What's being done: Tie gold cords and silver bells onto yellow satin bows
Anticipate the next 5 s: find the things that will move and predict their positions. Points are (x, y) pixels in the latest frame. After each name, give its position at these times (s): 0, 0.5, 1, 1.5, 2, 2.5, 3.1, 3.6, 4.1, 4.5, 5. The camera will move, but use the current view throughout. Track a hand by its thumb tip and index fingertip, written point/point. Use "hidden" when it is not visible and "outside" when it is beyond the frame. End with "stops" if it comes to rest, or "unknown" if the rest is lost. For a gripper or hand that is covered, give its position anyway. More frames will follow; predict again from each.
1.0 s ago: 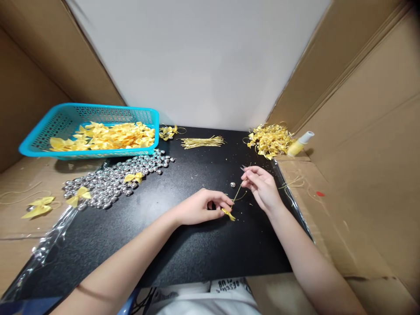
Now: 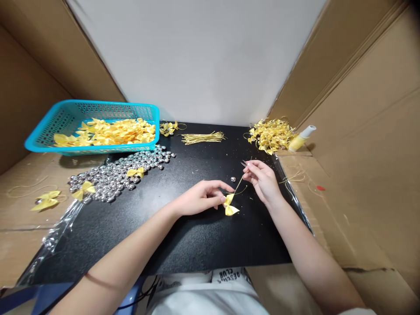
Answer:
yellow satin bow: (230, 206) (230, 193) (233, 196) (242, 194) (236, 195) (237, 194) (237, 195) (237, 195) (247, 190) (247, 189) (244, 190)
silver bell: (233, 179) (233, 179) (233, 179) (235, 178) (236, 173) (238, 166) (239, 169) (239, 171) (263, 161) (266, 157) (254, 162)
pink thread snips: (247, 165) (249, 166) (249, 166) (261, 167) (260, 164) (271, 169) stops
gold cord: (238, 185) (237, 181) (241, 189) (229, 193) (238, 182) (237, 187) (219, 191) (219, 191) (229, 192) (246, 180) (239, 175)
left hand: (229, 199)/(233, 195) (226, 193)/(229, 193) (226, 198)/(220, 201) (232, 180)/(231, 173) (233, 178)/(234, 180) (238, 169)/(236, 171) (236, 174)/(234, 172) (237, 177)/(237, 170) (216, 187)/(216, 189) (232, 176)/(231, 180) (244, 162)/(245, 156)
right hand: (246, 163)/(248, 164) (246, 165)/(246, 166) (254, 164)/(253, 165) (246, 172)/(243, 174) (245, 165)/(245, 169) (238, 173)/(241, 179) (236, 176)/(240, 181) (237, 176)/(238, 180) (265, 165)/(259, 169) (266, 162)/(261, 165) (256, 166)/(250, 168)

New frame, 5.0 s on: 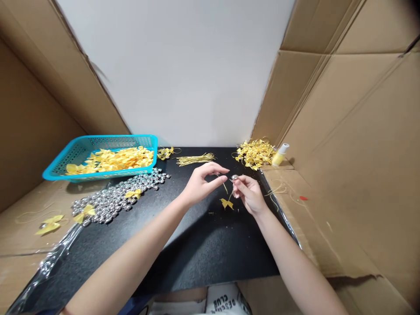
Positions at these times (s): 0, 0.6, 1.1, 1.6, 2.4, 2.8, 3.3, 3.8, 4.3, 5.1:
yellow satin bow: (227, 203) (221, 211) (213, 213) stops
silver bell: (234, 178) hidden hidden (214, 207) stops
pink thread snips: (234, 181) (234, 181) (234, 181) (238, 183) (242, 178) (245, 171) (238, 169) (219, 176) stops
gold cord: (226, 190) (218, 191) (213, 192) (204, 203) stops
gold cord: hidden (221, 180) (220, 180) (220, 180) (227, 189) (211, 174) (214, 175) (218, 177) stops
left hand: (226, 178)/(228, 173) (222, 191)/(220, 193) (209, 180)/(207, 184) (193, 190)/(189, 195) (225, 187)/(226, 189) (228, 191)/(224, 195) (219, 171)/(223, 176) (219, 179)/(217, 185) stops
right hand: (235, 180)/(233, 183) (216, 195)/(217, 195) (208, 207)/(207, 208) (238, 184)/(241, 183) (240, 180)/(241, 182) (248, 169)/(241, 175) (244, 172)/(236, 179) (229, 183)/(222, 189) (228, 184)/(224, 191) (228, 184)/(225, 192)

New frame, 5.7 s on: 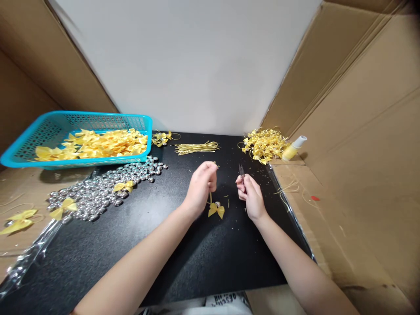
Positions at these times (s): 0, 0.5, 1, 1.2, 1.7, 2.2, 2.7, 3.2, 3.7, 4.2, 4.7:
pink thread snips: (242, 175) (230, 193) (234, 190) (239, 188) (237, 189) (230, 182) (229, 184) (230, 183) (230, 184) (232, 181) (240, 178)
gold cord: (211, 198) (211, 198) (218, 194) (225, 199) (218, 195) stops
gold cord: (217, 166) hidden hidden hidden hidden (223, 178) (225, 179) (225, 179) (225, 179) (225, 179) (208, 176)
left hand: (218, 167)/(214, 172) (198, 160)/(190, 166) (224, 182)/(215, 184) (228, 191)/(227, 187) (223, 194)/(224, 201) (225, 180)/(219, 187) (225, 181)/(222, 187) (226, 181)/(222, 188) (225, 181)/(222, 187) (225, 180)/(222, 187) (202, 175)/(202, 179)
right hand: (243, 176)/(237, 184) (212, 205)/(211, 197) (221, 197)/(224, 201) (225, 192)/(225, 195) (225, 193)/(225, 197) (232, 186)/(227, 193) (230, 188)/(228, 194) (230, 186)/(230, 195) (229, 187)/(228, 194) (234, 183)/(231, 191) (242, 176)/(240, 179)

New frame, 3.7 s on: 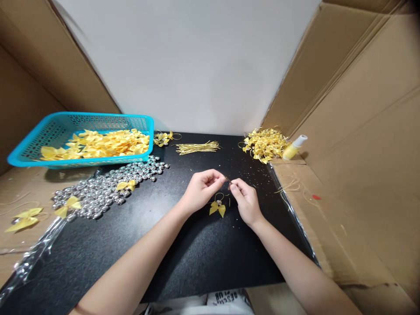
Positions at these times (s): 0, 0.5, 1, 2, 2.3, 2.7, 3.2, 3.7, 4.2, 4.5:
pink thread snips: (230, 182) (233, 180) (241, 177) (240, 183) stops
gold cord: (226, 178) (226, 178) (209, 175) (183, 170) stops
left hand: (226, 179)/(223, 186) (225, 178)/(223, 185) (203, 174)/(203, 178) (206, 197)/(204, 200) (203, 190)/(200, 192) (193, 190)/(191, 192) (196, 195)/(196, 191) (197, 197)/(198, 194) (209, 241)/(223, 229) (208, 209)/(210, 212)
right hand: (230, 185)/(229, 193) (235, 182)/(232, 189) (242, 176)/(241, 178) (220, 189)/(217, 190) (205, 201)/(205, 199) (209, 199)/(208, 203) (214, 192)/(214, 194) (215, 197)/(217, 201) (218, 196)/(220, 201) (217, 194)/(219, 198)

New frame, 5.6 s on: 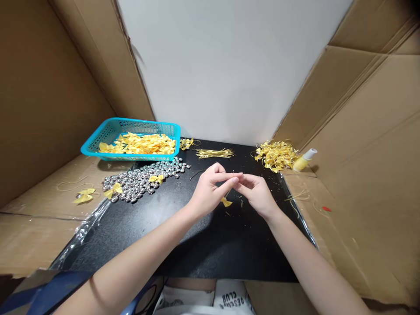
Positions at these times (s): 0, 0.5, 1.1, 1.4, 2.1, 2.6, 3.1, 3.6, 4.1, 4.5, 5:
yellow satin bow: (226, 202) (242, 196) (236, 212) (224, 218) (242, 201) (241, 189) (229, 184) (229, 186) (248, 204) (241, 191) (237, 196)
silver bell: hidden hidden (237, 213) (228, 219) (239, 201) (238, 190) (227, 190) (230, 192) hidden hidden hidden
gold cord: (239, 198) (241, 187) (243, 171) (244, 166) (249, 165) (243, 180) (238, 193) (238, 193) (241, 194) (240, 187) (239, 195)
left hand: (236, 176)/(241, 173) (204, 295)/(212, 286) outside (222, 214)/(240, 224) (241, 194)/(243, 207) (243, 194)/(244, 192) (227, 194)/(233, 189) (233, 197)/(233, 191) (245, 221)/(243, 215) (242, 207)/(247, 233) (240, 206)/(239, 216)
right hand: (230, 184)/(228, 183) (254, 176)/(254, 180) (246, 180)/(250, 191) (246, 176)/(247, 185) (253, 171)/(258, 183) (261, 171)/(264, 183) (253, 184)/(251, 183) (253, 186)/(252, 187) (251, 191)/(250, 193) (253, 190)/(252, 193) (252, 192)/(250, 198)

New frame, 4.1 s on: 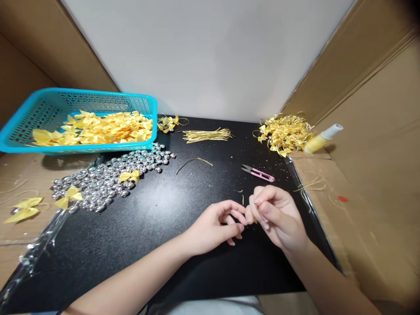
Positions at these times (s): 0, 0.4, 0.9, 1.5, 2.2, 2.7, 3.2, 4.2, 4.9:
yellow satin bow: (255, 220) (245, 212) (238, 205) (234, 203) (234, 200) (235, 201) (234, 201) (234, 206) (238, 209)
gold cord: (243, 200) (244, 201) (242, 207) (240, 212) (239, 212) (238, 212) (235, 215) (237, 218) (232, 197)
left hand: (248, 231)/(245, 220) (244, 210)/(250, 240) (242, 209)/(239, 221) (231, 205)/(226, 212) (232, 203)/(228, 205) (232, 202)/(224, 208) (229, 205)/(226, 210) (225, 212)/(229, 217) (228, 213)/(233, 217)
right hand: (260, 205)/(258, 206) (264, 205)/(263, 208) (261, 205)/(258, 215) (245, 209)/(251, 223) (241, 204)/(244, 217) (244, 205)/(247, 220) (244, 205)/(247, 221) (236, 229)/(240, 206) (243, 197)/(235, 205)

